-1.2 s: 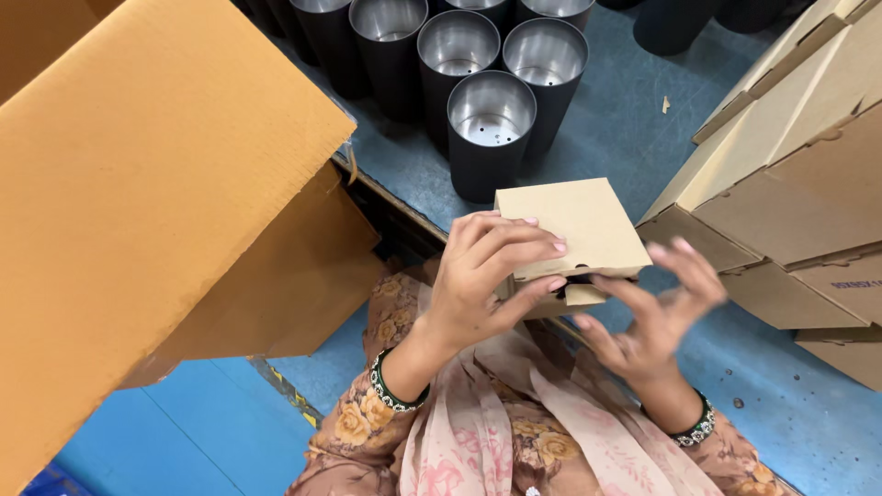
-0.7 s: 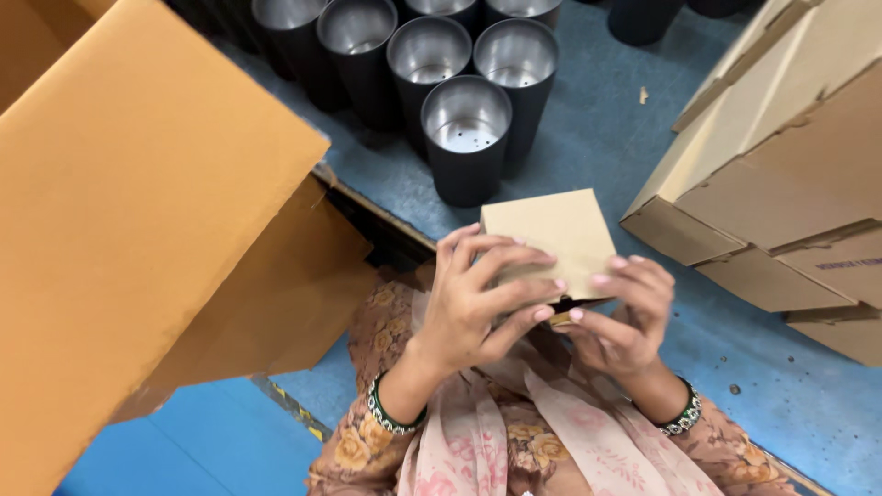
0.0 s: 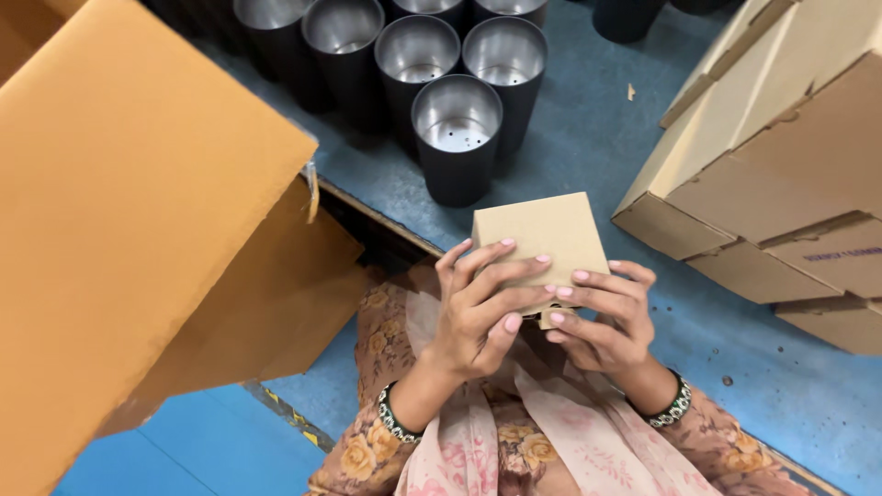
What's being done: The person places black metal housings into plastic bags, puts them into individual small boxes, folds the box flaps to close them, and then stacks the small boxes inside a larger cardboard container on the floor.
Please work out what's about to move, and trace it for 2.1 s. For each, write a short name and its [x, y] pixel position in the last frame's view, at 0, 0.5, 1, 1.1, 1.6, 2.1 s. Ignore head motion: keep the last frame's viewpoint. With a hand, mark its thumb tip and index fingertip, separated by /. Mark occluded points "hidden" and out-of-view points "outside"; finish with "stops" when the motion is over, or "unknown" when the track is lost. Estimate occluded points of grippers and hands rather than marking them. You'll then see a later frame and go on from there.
left hand: [518, 316]/[546, 289] [522, 313]/[545, 289] [553, 337]/[545, 294] [554, 328]/[547, 292] [552, 316]/[552, 291] [543, 314]/[545, 295]
right hand: [546, 330]/[557, 319] [554, 333]/[566, 317] [554, 314]/[575, 312] [555, 311]/[579, 309] [564, 314]/[579, 298] [559, 302]/[573, 298]

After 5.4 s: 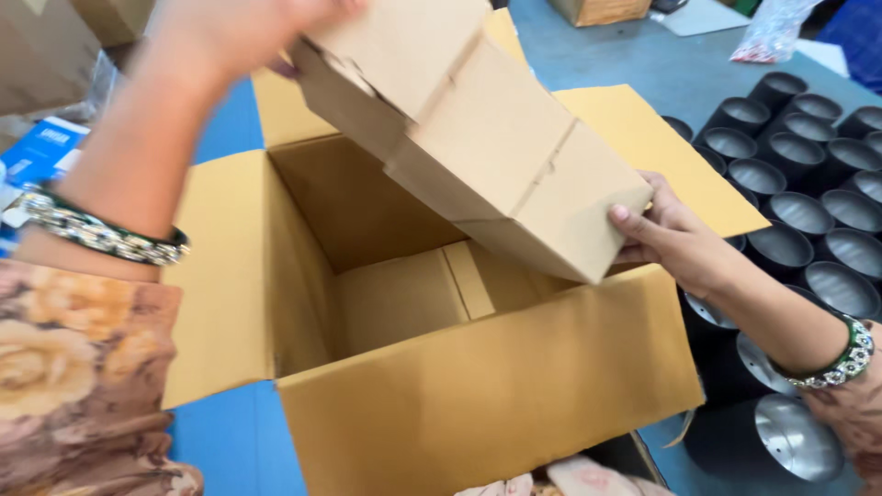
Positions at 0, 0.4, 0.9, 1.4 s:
small brown cardboard box: [390, 62] [412, 206] [415, 224] [412, 216]
pair of small brown cardboard boxes: [524, 172] [516, 227] [514, 231] [504, 248]
right hand: [613, 208]/[612, 179] [559, 227]/[587, 192] [551, 250]/[578, 197] [556, 283]/[569, 222]

